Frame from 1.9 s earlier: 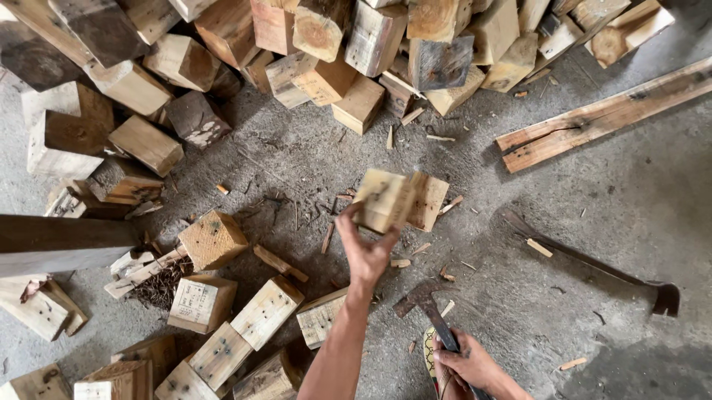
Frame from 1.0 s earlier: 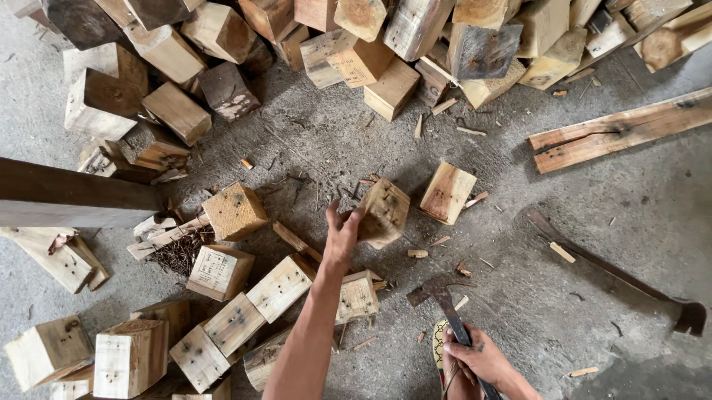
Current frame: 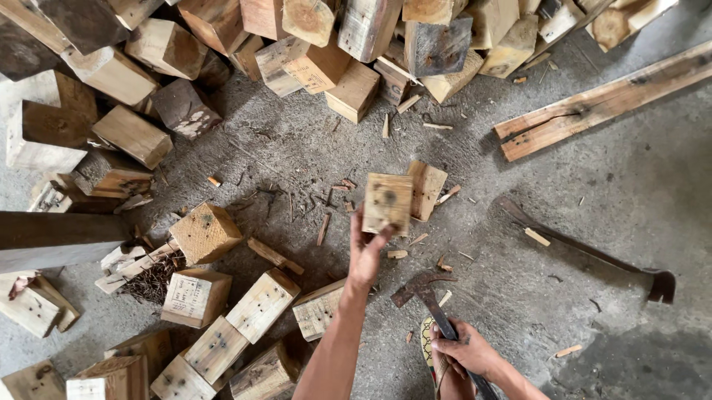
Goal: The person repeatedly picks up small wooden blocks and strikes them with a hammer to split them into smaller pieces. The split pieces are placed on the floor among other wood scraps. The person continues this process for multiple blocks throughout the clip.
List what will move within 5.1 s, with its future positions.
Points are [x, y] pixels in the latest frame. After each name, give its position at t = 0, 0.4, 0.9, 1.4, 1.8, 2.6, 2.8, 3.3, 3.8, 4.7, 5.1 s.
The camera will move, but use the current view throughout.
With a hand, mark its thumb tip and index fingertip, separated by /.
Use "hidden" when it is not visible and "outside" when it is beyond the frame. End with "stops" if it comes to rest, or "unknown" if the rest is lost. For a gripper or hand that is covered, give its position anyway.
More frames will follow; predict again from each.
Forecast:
pale wooden block with nail marks: [387, 204] [402, 202] [402, 216] [401, 209] [405, 205] [390, 223] [385, 233] [390, 245] [398, 244] [407, 244] [408, 244]
rusty claw hammer: [438, 317] [469, 289] [515, 264] [573, 219] [501, 210] [500, 254] [490, 252] [438, 242] [443, 211] [528, 141] [497, 166]
left hand: [389, 231]/[371, 201] [418, 241]/[363, 199] [404, 255]/[370, 201] [403, 244]/[375, 201] [401, 242]/[374, 194] [354, 230]/[403, 225] [364, 250]/[398, 233] [374, 273]/[397, 244] [387, 268]/[393, 238] [400, 268]/[400, 240] [399, 266]/[400, 239]
right hand: [436, 343]/[442, 325] [467, 318]/[471, 314] [503, 289]/[503, 282] [514, 257]/[524, 240] [481, 242]/[487, 235] [486, 277]/[486, 271] [479, 279]/[479, 271] [439, 261]/[448, 254] [438, 239]/[447, 225] [494, 198]/[500, 185] [480, 207]/[487, 196]

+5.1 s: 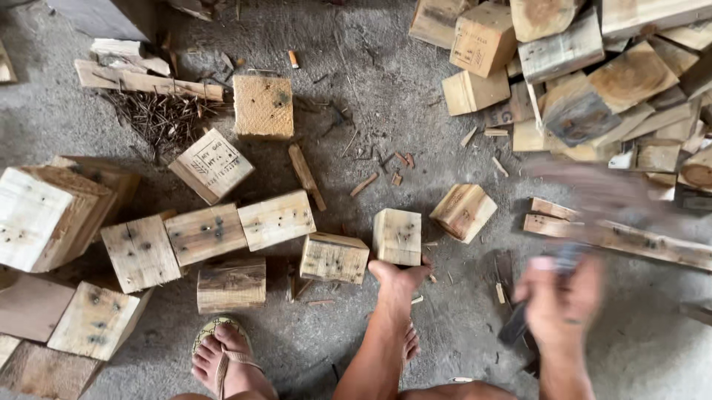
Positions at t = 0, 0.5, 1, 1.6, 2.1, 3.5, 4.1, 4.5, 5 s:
pale wooden block with nail marks: [397, 237] [399, 238] [400, 235] [399, 236] [399, 235] [405, 202] [410, 203] stops
rusty claw hammer: [576, 244] [566, 256] [645, 291] [593, 281] [622, 332] [443, 229] [457, 233] [638, 365] [631, 316]
left hand: [377, 249]/[394, 228] [378, 253]/[397, 230] [382, 253]/[397, 230] [381, 253]/[398, 230] [382, 254]/[397, 232] [401, 232]/[371, 189] [407, 235]/[379, 191] stops
right hand: [538, 264]/[544, 258] [514, 272]/[524, 267] [587, 307]/[579, 297] [549, 275]/[549, 278] [556, 316]/[544, 312] [443, 230]/[448, 232] [438, 237]/[453, 224] [580, 329]/[558, 310] [571, 291]/[576, 286]

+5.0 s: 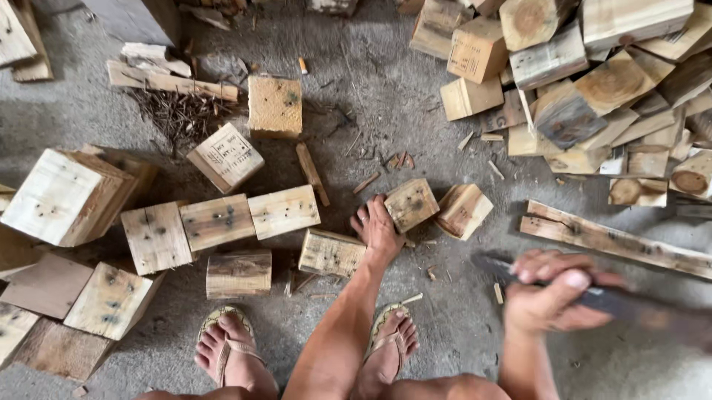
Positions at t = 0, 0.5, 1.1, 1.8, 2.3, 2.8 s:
rusty claw hammer: [617, 303] [480, 266] [473, 278] [471, 250] [494, 237] [471, 253]
left hand: [407, 232]/[382, 189] [432, 269]/[402, 234] [389, 223]/[395, 181] [397, 225]/[391, 184] [399, 221]/[395, 179] [402, 215]/[394, 172]
right hand: [561, 281]/[566, 276] [459, 278]/[464, 282] [449, 288]/[454, 290] [449, 261]/[457, 263] [469, 246]/[478, 250] [451, 267]/[461, 269]

